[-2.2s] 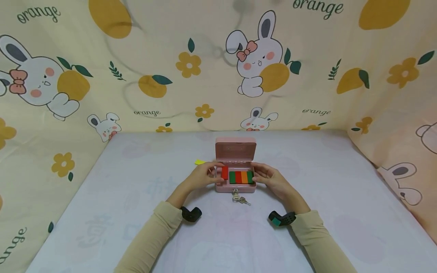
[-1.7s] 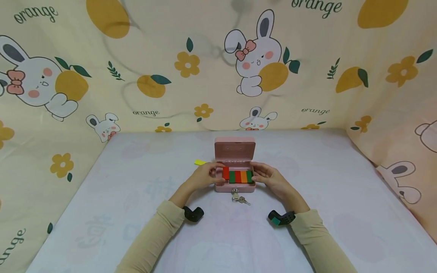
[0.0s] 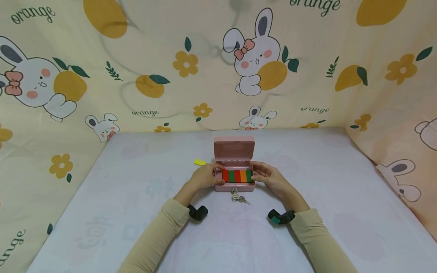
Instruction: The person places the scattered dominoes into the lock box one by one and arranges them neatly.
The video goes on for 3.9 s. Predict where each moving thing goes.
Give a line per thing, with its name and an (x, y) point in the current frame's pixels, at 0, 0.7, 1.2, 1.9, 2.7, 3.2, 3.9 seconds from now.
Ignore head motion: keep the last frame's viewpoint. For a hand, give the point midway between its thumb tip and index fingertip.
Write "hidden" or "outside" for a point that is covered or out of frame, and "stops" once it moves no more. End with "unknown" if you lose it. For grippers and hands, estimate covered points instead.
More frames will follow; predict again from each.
left hand: (229, 176) (229, 176) (229, 177) (230, 176) (228, 172) (223, 168) (214, 165)

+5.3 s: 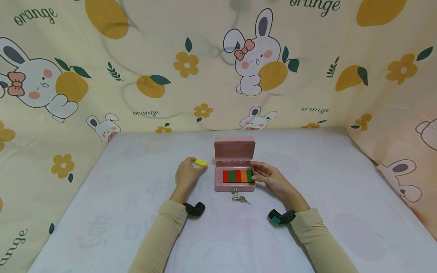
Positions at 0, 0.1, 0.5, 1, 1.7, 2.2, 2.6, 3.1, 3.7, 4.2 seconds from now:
yellow domino: (201, 162) (201, 162) (201, 163) (201, 163) (201, 163) (203, 164) (205, 166) (206, 166) (208, 168) (211, 168)
left hand: (205, 163) (206, 163) (206, 163) (205, 164) (205, 164) (206, 165) (208, 167) (210, 168) (212, 169) (214, 170)

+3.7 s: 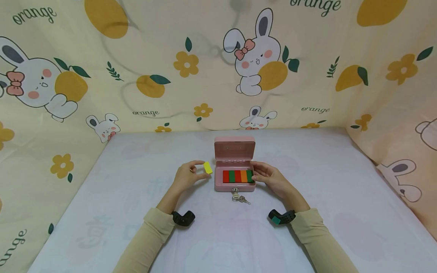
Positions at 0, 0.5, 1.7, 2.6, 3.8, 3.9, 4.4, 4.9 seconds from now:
yellow domino: (208, 168) (211, 169) (217, 170) (220, 172) stops
left hand: (211, 169) (214, 170) (221, 171) (224, 173) stops

